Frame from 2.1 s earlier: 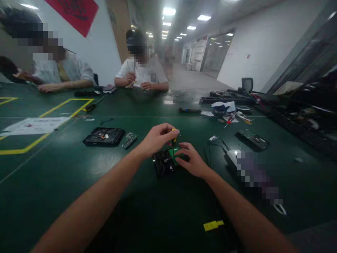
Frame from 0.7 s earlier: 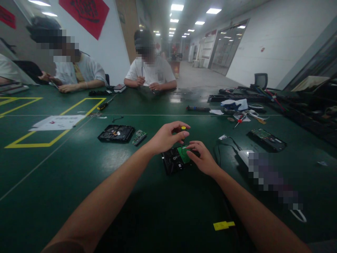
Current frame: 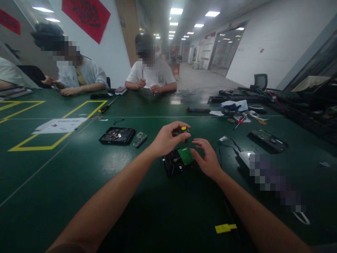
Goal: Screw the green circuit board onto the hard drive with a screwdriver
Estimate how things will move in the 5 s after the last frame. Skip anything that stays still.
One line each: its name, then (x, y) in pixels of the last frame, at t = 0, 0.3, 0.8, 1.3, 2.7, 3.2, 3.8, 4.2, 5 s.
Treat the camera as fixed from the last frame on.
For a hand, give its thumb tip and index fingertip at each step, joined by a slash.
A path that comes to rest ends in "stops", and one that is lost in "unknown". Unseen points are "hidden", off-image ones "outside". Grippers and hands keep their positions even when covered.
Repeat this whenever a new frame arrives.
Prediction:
yellow and black screwdriver: (184, 136) (195, 142) (214, 138) (213, 135) (201, 147) (198, 150) stops
black hard drive with bright green circuit board: (179, 160) (179, 160) (183, 158) (180, 160) (176, 166) stops
left hand: (190, 135)/(190, 128) (200, 145)/(201, 137) (183, 174)/(173, 143) (177, 177)/(171, 147) (164, 182)/(168, 149) (170, 183)/(167, 150) (162, 164)/(166, 156) (157, 160)/(162, 156) (164, 172)/(164, 152)
right hand: (192, 150)/(191, 143) (196, 148)/(197, 140) (209, 140)/(211, 137) (208, 135)/(208, 136) (201, 149)/(197, 145) (200, 151)/(195, 147) (198, 149)/(191, 144) (198, 150)/(192, 145) (197, 151)/(194, 149)

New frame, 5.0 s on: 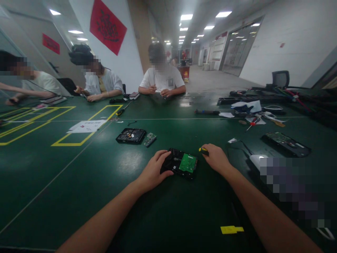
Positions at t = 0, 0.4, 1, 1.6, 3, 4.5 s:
left hand: (171, 171)/(172, 152) (167, 165)/(170, 151) (170, 161)/(173, 152) (183, 160)/(180, 147) (178, 156)/(177, 147) (183, 179)/(184, 154)

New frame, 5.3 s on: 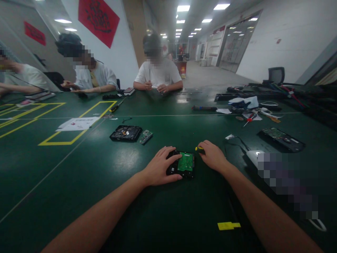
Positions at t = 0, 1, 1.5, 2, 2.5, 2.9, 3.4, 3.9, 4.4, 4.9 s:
yellow and black screwdriver: (201, 150) (196, 153) (195, 154) (195, 152) (190, 156) (188, 157) (188, 157) (194, 152) (188, 156) (189, 158)
right hand: (201, 150)/(199, 150) (194, 155)/(192, 154) (193, 155)/(191, 155) (195, 153)/(191, 151) (191, 155)/(186, 154) (189, 155)/(184, 154) (189, 156)/(184, 154) (195, 152)/(190, 150) (189, 155)/(185, 154) (189, 157)/(184, 154)

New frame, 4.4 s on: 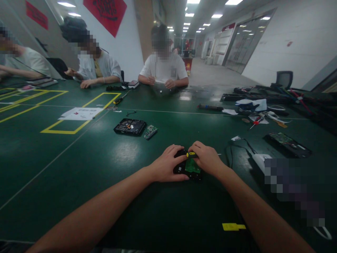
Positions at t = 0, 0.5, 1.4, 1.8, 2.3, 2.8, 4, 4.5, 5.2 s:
yellow and black screwdriver: (194, 155) (194, 157) (196, 160) (195, 159) (206, 147) (219, 136) (220, 135) (219, 137) (215, 136)
black hard drive with bright green circuit board: (186, 165) (186, 165) (186, 165) (186, 165) (187, 164) (188, 164) (186, 150) (192, 153) (191, 153)
left hand: (187, 180)/(190, 156) (187, 179)/(189, 157) (187, 180)/(191, 155) (187, 180)/(190, 155) (187, 180)/(191, 155) (187, 180)/(190, 154) (193, 170)/(179, 139) (191, 177)/(192, 142) (192, 172)/(198, 156)
right hand: (194, 154)/(190, 152) (194, 156)/(189, 153) (197, 159)/(189, 153) (197, 158)/(190, 153) (204, 147)/(203, 140) (216, 137)/(221, 123) (215, 137)/(222, 125) (215, 137)/(223, 124) (212, 139)/(218, 124)

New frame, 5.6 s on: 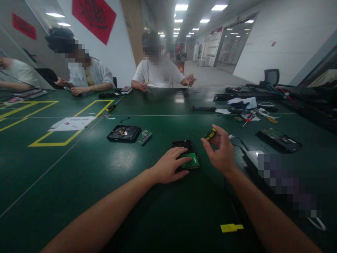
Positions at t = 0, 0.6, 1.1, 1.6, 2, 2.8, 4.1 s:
right hand: (204, 140)/(213, 125) (204, 141)/(211, 126) (204, 142)/(211, 126) (203, 142)/(210, 126) (203, 143)/(210, 127) (201, 141)/(205, 130) (201, 141)/(209, 129)

